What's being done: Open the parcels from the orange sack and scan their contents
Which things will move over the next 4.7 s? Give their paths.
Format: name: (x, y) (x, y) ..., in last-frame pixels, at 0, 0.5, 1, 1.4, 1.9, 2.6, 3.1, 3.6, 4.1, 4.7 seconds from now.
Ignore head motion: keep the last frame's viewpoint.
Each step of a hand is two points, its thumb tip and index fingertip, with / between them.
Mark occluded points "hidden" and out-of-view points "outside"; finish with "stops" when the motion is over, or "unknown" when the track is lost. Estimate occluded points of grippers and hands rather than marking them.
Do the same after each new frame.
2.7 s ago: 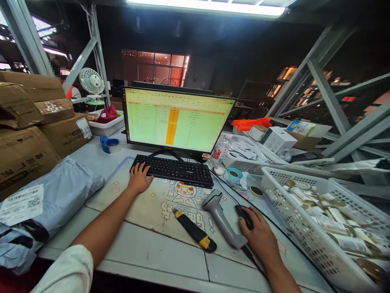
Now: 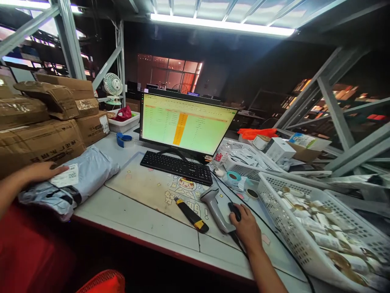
grey plastic mailer parcel: (74, 179) (112, 163) (142, 181) (149, 196) (141, 176) (140, 206) (142, 202) (143, 199) stops
black and yellow utility knife: (191, 215) (191, 215) (191, 215) (191, 215) (186, 209) (127, 195) (193, 203) (195, 220) stops
grey barcode scanner: (215, 210) (215, 210) (215, 210) (212, 200) (210, 209) stops
red and white printed plastic bag: hidden hidden hidden hidden (116, 181) hidden hidden (121, 218) (126, 207) (131, 211)
left hand: (73, 162)/(59, 166) (96, 158)/(90, 153) (131, 164)/(126, 168) (140, 179)/(135, 185) (125, 202)/(124, 202) (138, 229)/(129, 235) (137, 236)/(129, 239) (148, 188)/(147, 176) (150, 182)/(147, 180) (154, 180)/(149, 180)
right hand: (233, 211)/(233, 204) (232, 210)/(235, 203) (228, 210)/(229, 203) (212, 209)/(215, 202) (192, 212)/(193, 200) (130, 195)/(132, 200) (194, 206)/(193, 200) (136, 209)/(143, 195) (138, 195)/(145, 197) (145, 206)/(148, 200)

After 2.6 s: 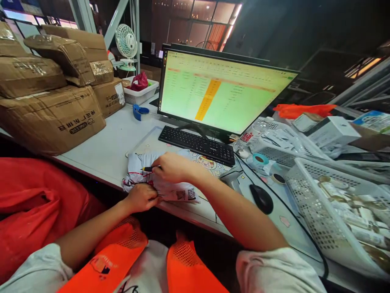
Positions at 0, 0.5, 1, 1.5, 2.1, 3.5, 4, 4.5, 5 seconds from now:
grey plastic mailer parcel: (160, 177) (159, 176) (161, 177) (164, 171) (166, 177) (167, 179) (170, 180) (169, 181) (160, 169)
black and yellow utility knife: (152, 168) (217, 182) (218, 198) stops
red and white printed plastic bag: hidden hidden (140, 198) (148, 185) (155, 192) (151, 199) (153, 199) (155, 203) (151, 194)
thin translucent plastic bag: hidden hidden hidden hidden hidden (171, 192) (171, 194) (169, 193) (171, 183)
left hand: (161, 197)/(152, 201) (161, 203)/(152, 204) (170, 162)/(168, 151) (171, 157)/(168, 155) (175, 155)/(169, 155) (173, 176)/(174, 172) (172, 178)/(171, 177) (175, 170)/(174, 172) (171, 157)/(169, 158)
right hand: (156, 169)/(157, 173) (219, 184)/(217, 178) (160, 181)/(165, 169) (160, 169)/(166, 171) (170, 180)/(171, 175) (170, 192)/(169, 189) (170, 203)/(173, 187) (170, 197)/(174, 175) (170, 193)/(169, 190)

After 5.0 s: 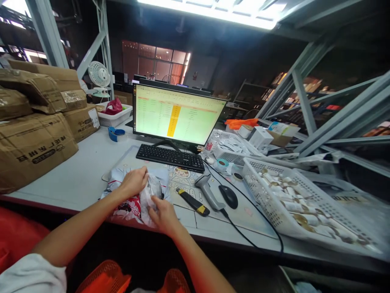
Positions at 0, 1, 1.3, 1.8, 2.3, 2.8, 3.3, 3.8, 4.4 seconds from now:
grey plastic mailer parcel: (135, 183) (119, 185) (116, 185) (140, 175) stops
red and white printed plastic bag: (128, 209) (120, 215) (119, 216) (121, 230) stops
thin translucent plastic bag: (150, 198) (150, 204) (153, 207) (152, 210) (150, 199) (151, 175) (149, 185) (152, 195) (146, 198)
clear oval zip pouch: hidden hidden hidden hidden hidden (144, 176) (146, 185) (137, 189) (133, 194)
left hand: (147, 173)/(146, 174) (143, 195)/(145, 183) (144, 196)/(145, 187) (152, 183)/(148, 189) (147, 179)/(138, 190) (120, 166)/(112, 182) (129, 181)/(133, 181) (124, 186)/(128, 185) (126, 181)/(124, 184)
right hand: (150, 209)/(149, 205) (152, 196)/(149, 187) (156, 201)/(155, 189) (152, 193)/(155, 195) (157, 190)/(156, 196) (189, 174)/(190, 168) (149, 194)/(155, 176) (140, 199)/(147, 180) (139, 200)/(139, 187)

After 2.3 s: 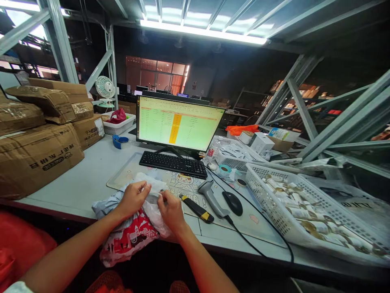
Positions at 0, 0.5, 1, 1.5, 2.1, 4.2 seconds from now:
thin translucent plastic bag: (154, 205) (155, 181) (153, 191) (156, 201) (150, 204) hidden
clear oval zip pouch: hidden (148, 181) (149, 191) (141, 195) (137, 200) hidden
left hand: (151, 184)/(142, 195) (126, 172)/(118, 187) (134, 187)/(137, 187) (128, 192)/(131, 191) (131, 187)/(129, 190) unknown
right hand: (160, 195)/(160, 201) (192, 179)/(192, 173) (153, 199)/(158, 182) (144, 205)/(151, 186) (144, 205)/(143, 193) unknown

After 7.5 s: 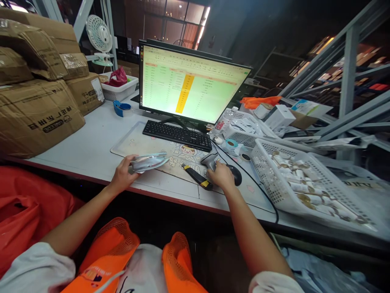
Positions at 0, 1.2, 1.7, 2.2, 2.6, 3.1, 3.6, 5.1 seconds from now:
clear oval zip pouch: (148, 163) (156, 158) (151, 163) (163, 159) (178, 168) (157, 159) (151, 153) (157, 157)
beige adhesive bra: hidden (157, 161) (152, 166) (161, 163) (177, 165) (156, 160) (151, 154) (155, 157)
left hand: (141, 171)/(140, 157) (140, 159)/(140, 148) (134, 166)/(132, 150) (147, 164)/(149, 150) (158, 187)/(142, 149) (150, 163)/(151, 151) (131, 149)/(135, 144) (162, 168)/(172, 171)

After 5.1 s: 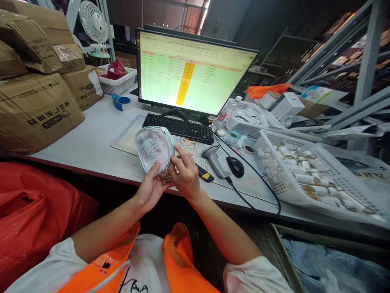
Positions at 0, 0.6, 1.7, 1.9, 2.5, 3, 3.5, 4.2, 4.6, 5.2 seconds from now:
clear oval zip pouch: (155, 150) (167, 175) (147, 156) (145, 155) (133, 146) (130, 147) (130, 147) (130, 147) (130, 147) (149, 155)
beige adhesive bra: (154, 150) (168, 180) (148, 155) (147, 153) (184, 141) (174, 171) (152, 165) (173, 191) (168, 170) (150, 152)
left hand: (161, 161)/(171, 163) (151, 185)/(156, 164) (146, 170)/(147, 148) (147, 156)/(149, 151) (134, 149)/(136, 145) (172, 184)/(173, 158) (128, 146)/(156, 137) (168, 202)/(178, 168) (163, 180)/(165, 151) (147, 164)/(142, 145)
right hand: (171, 162)/(165, 159) (214, 166)/(200, 165) (163, 158)/(160, 154) (160, 158)/(158, 150) (186, 143)/(186, 141) (187, 173)/(180, 166) (164, 181)/(164, 183) (189, 173)/(174, 173) (172, 169)/(182, 159) (159, 148)/(161, 141)

